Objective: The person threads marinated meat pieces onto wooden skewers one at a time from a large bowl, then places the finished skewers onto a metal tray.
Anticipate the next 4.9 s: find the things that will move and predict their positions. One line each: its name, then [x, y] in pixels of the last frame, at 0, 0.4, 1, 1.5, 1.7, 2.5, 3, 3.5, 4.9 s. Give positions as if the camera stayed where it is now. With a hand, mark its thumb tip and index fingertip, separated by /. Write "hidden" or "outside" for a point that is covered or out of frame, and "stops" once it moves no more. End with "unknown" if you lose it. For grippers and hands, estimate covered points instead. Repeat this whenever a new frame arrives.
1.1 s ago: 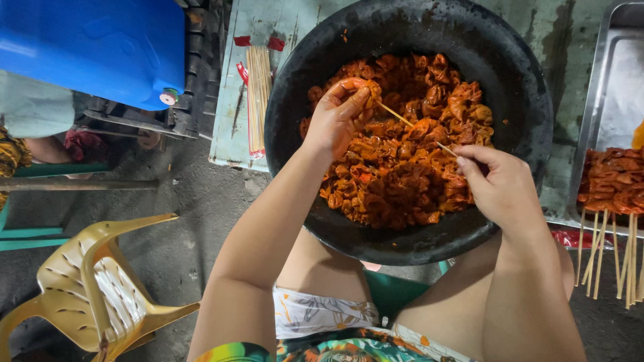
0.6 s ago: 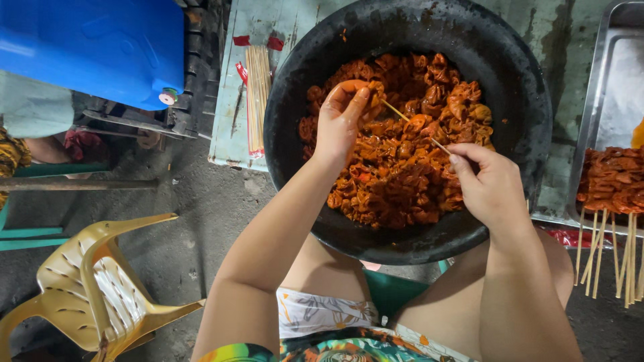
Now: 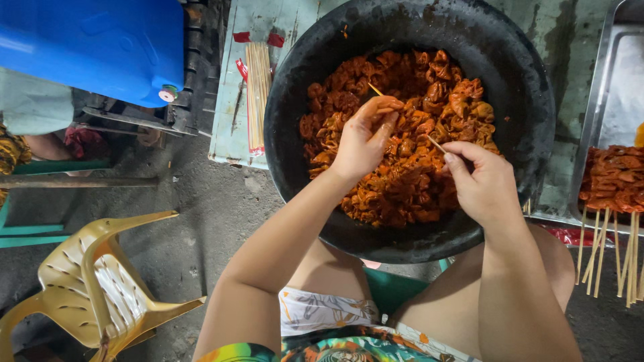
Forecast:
wooden skewer: [409, 119] [406, 116] [433, 98] [426, 107] [420, 117] [412, 117] [437, 102] [438, 107] [431, 110]
orange marinated meat piece: [393, 111] [402, 111] [430, 96] [421, 104] [416, 113] [410, 115] [435, 99] [435, 103] [429, 106]
orange marinated meat piece: hidden hidden hidden [370, 90] [366, 83] [396, 103] [426, 89] [427, 92] [420, 97]
left hand: [395, 115]/[400, 103] [395, 108]/[396, 97] [372, 107]/[378, 91] [375, 84]/[377, 78] [362, 83]/[367, 76] [398, 111]/[408, 87] [387, 124]/[388, 110] [371, 95]/[374, 89] [362, 129]/[383, 112]
right hand: [448, 156]/[445, 146] [446, 154]/[444, 146] [468, 145]/[466, 135] [469, 148]/[466, 139] [464, 153]/[461, 145] [452, 154]/[448, 147] [475, 147]/[471, 139] [477, 150]/[475, 141] [472, 151]/[469, 143]

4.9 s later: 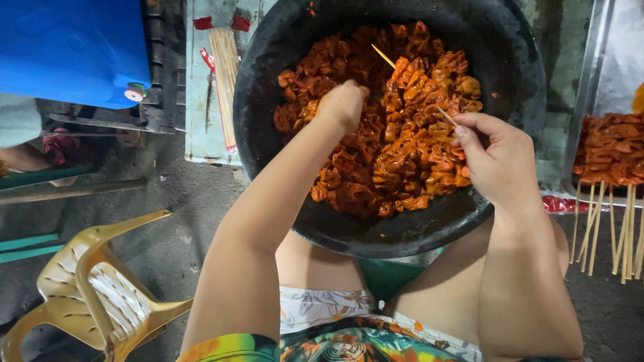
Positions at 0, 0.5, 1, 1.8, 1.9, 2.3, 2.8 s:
left hand: [347, 110]/[367, 90] [352, 80]/[350, 71] [348, 65]/[342, 68] [347, 78]/[340, 68] [335, 84]/[342, 72] [362, 95]/[366, 90] [352, 71]/[347, 65]

